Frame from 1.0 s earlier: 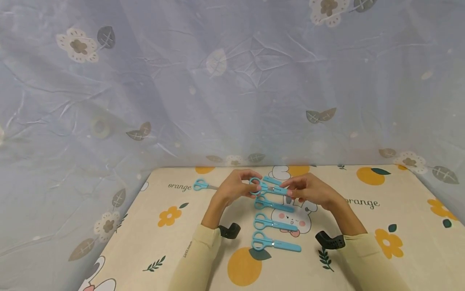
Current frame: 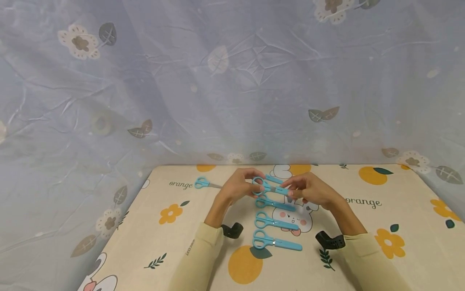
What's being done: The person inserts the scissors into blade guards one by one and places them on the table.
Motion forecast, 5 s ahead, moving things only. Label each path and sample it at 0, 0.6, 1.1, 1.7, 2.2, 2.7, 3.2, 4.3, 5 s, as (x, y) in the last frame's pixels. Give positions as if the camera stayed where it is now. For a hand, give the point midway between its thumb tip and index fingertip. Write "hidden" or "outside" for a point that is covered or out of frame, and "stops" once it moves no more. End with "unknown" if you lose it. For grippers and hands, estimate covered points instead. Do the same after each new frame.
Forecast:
light blue scissors: (268, 188) (269, 189) (269, 189) (269, 190) (269, 190) (269, 190) (268, 190) (267, 193) (249, 196)
light blue blade guard: (283, 191) (282, 192) (282, 193) (281, 194) (280, 193) (279, 194) (278, 193) (279, 196) (263, 199)
left hand: (263, 183) (264, 185) (265, 186) (265, 187) (266, 187) (267, 188) (267, 187) (261, 188) (244, 191)
right hand: (284, 190) (283, 191) (282, 192) (282, 192) (280, 192) (279, 193) (279, 192) (281, 196) (290, 202)

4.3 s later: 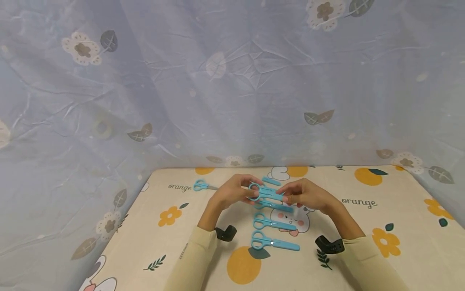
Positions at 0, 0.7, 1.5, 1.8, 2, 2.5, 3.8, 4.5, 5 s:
light blue scissors: (264, 194) (248, 197) (229, 202) (223, 205) (221, 208) (220, 211) (222, 214) stops
light blue blade guard: (277, 196) (261, 200) (243, 204) (238, 207) (236, 209) (235, 214) stops
left hand: (259, 190) (243, 193) (222, 197) (217, 200) (215, 202) stops
right hand: (279, 197) (287, 203) (304, 207) (309, 209) (311, 210) stops

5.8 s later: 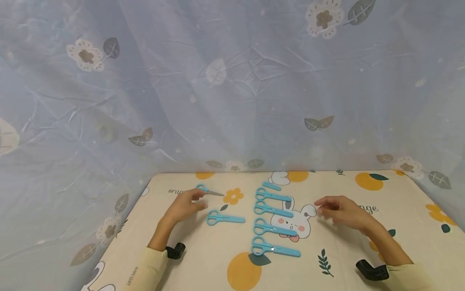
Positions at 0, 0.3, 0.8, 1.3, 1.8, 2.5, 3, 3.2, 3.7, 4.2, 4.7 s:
light blue blade guard: (272, 186) (272, 186) (272, 186) (272, 186) (272, 186) (271, 186) (270, 185) (270, 185) (271, 187) (275, 183) (284, 184)
left hand: (206, 199) (201, 195) (199, 189) (201, 186) (203, 185) (202, 187) (203, 188) (203, 190) (204, 194) (203, 193) (205, 190)
right hand: (315, 208) (310, 201) (299, 193) (292, 187) (284, 182) (274, 185) (272, 186) (272, 187) (272, 187) (277, 184) (285, 186)

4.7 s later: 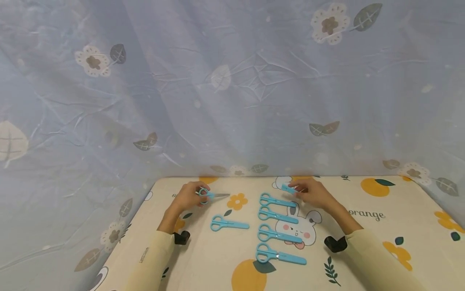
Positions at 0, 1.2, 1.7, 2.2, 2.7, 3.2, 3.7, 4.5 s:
light blue scissors: (213, 195) (235, 190) (241, 190) (245, 189) (250, 191) (255, 192) (263, 196) (267, 197)
light blue blade guard: (289, 189) (304, 201) (303, 201) (304, 200) (302, 200) (300, 200) (300, 202) (298, 204)
left hand: (209, 194) (229, 187) (236, 188) (240, 187) (244, 188) (250, 189) (256, 192) (260, 194)
right hand: (289, 191) (304, 201) (304, 202) (304, 201) (302, 201) (301, 200) (300, 203) (299, 204)

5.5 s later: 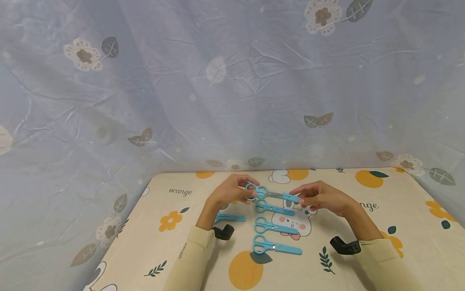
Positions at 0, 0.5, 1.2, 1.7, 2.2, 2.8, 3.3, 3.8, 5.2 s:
left hand: (257, 190) (258, 190) (260, 190) (264, 190) (266, 192) (267, 193) (268, 194) stops

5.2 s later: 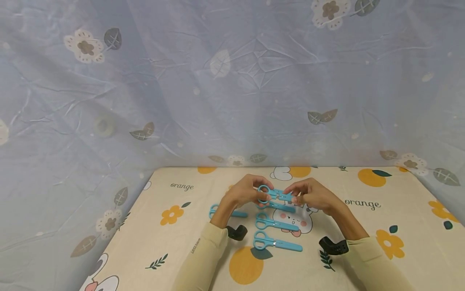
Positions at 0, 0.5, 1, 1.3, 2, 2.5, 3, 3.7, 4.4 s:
light blue scissors: (275, 194) (275, 195) (275, 197) (275, 197) (273, 196) (267, 196) (263, 197) (256, 195) (242, 196)
light blue blade guard: (286, 197) (286, 199) (286, 200) (286, 200) (284, 200) (282, 201) (279, 202) (271, 200) (258, 199)
left hand: (271, 194) (271, 195) (273, 196) (273, 196) (270, 196) (265, 196) (261, 195) (250, 192) (236, 192)
right hand: (287, 196) (287, 197) (285, 198) (285, 198) (284, 199) (284, 201) (285, 202) (288, 203) (300, 204)

